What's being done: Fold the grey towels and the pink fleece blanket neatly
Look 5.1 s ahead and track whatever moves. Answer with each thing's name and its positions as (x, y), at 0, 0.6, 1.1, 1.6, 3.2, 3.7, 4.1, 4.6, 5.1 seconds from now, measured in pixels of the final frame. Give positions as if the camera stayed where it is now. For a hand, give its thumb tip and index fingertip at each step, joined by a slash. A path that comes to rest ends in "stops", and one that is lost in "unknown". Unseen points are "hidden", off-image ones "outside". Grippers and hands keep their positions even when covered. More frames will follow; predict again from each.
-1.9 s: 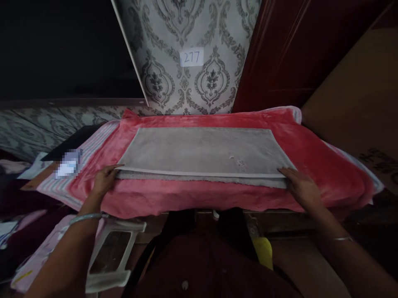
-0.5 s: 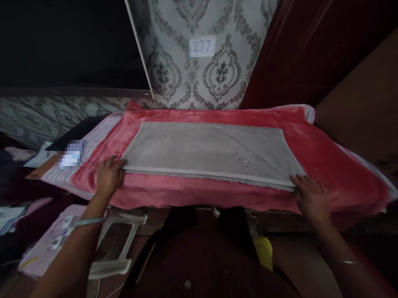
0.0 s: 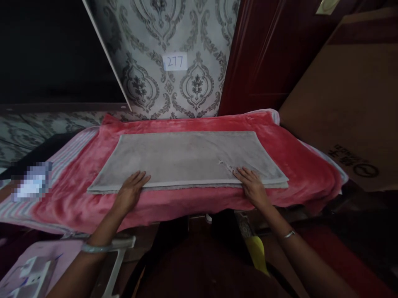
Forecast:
left hand: (141, 185)/(151, 177) (182, 166)/(182, 154) (190, 165)/(190, 157) (217, 158)/(220, 147) (136, 146)/(130, 144) (129, 170)/(124, 161) (117, 179)/(113, 171) (158, 186)/(162, 178) (153, 188)/(157, 186)
right hand: (242, 181)/(231, 173) (226, 162)/(226, 151) (230, 157)/(226, 154) (236, 138)/(235, 133) (242, 141)/(242, 136) unknown

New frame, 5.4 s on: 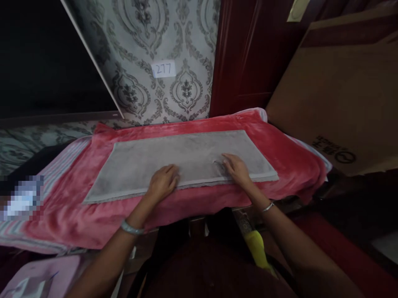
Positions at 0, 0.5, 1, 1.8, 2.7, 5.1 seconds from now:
left hand: (176, 177)/(177, 170) (203, 177)/(201, 165) (203, 177)/(202, 165) (205, 180)/(201, 168) (134, 172)/(126, 165) (106, 186)/(100, 179)
right hand: (223, 161)/(220, 157) (227, 164)/(227, 156) (217, 161)/(214, 162) (205, 170)/(204, 159) (206, 172)/(205, 162) unknown

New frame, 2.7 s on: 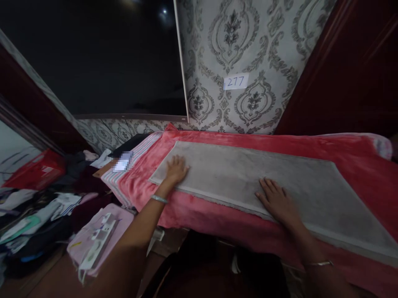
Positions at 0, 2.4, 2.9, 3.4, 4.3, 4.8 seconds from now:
left hand: (186, 166)/(182, 158) (165, 170)/(162, 163) (171, 179)/(170, 170) (174, 185)/(176, 175) (173, 183)/(178, 179) (172, 182)/(178, 180)

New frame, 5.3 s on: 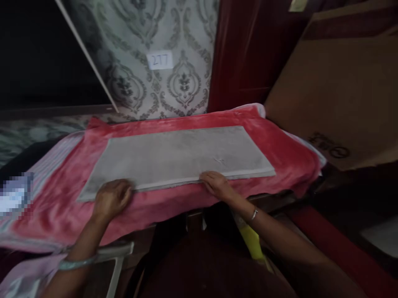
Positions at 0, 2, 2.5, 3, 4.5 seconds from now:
grey towel: (183, 156) (188, 158) (191, 157) hidden (202, 155)
left hand: (133, 186)/(136, 181) (85, 183)/(82, 189) (95, 198)/(93, 185) unknown

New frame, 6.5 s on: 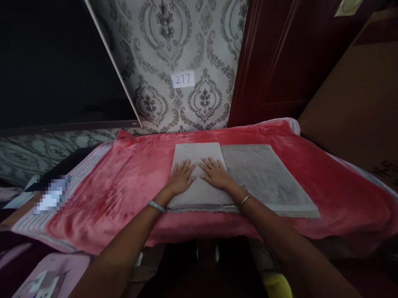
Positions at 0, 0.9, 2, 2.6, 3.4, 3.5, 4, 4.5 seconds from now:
left hand: (194, 174)/(195, 163) (202, 196)/(205, 181) (201, 207)/(203, 192) (193, 209)/(196, 190) (190, 202)/(194, 187) (190, 201)/(194, 187) stops
right hand: (200, 175)/(197, 163) (214, 186)/(207, 176) (193, 156)/(190, 148) (178, 155)/(176, 149) (212, 154)/(212, 148) (219, 154)/(219, 147) (286, 170)/(285, 167) unknown

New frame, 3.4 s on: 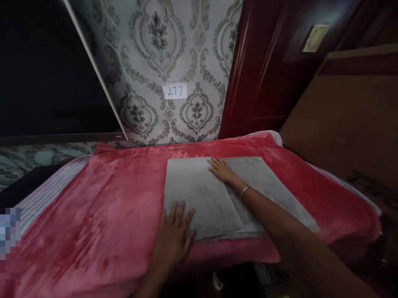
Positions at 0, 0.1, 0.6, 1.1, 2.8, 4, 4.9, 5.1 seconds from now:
grey towel: (228, 195) (228, 195) (225, 188) hidden (206, 194) (203, 197) stops
left hand: (190, 230)/(194, 211) (190, 229)/(193, 210) (191, 224)/(192, 207) (192, 226)/(193, 208) (183, 197)/(179, 176) (204, 215)/(202, 202) (206, 222)/(202, 199) (204, 221)/(201, 201)
right hand: (209, 169)/(207, 162) (216, 169)/(214, 161) (282, 184)/(280, 180) unknown

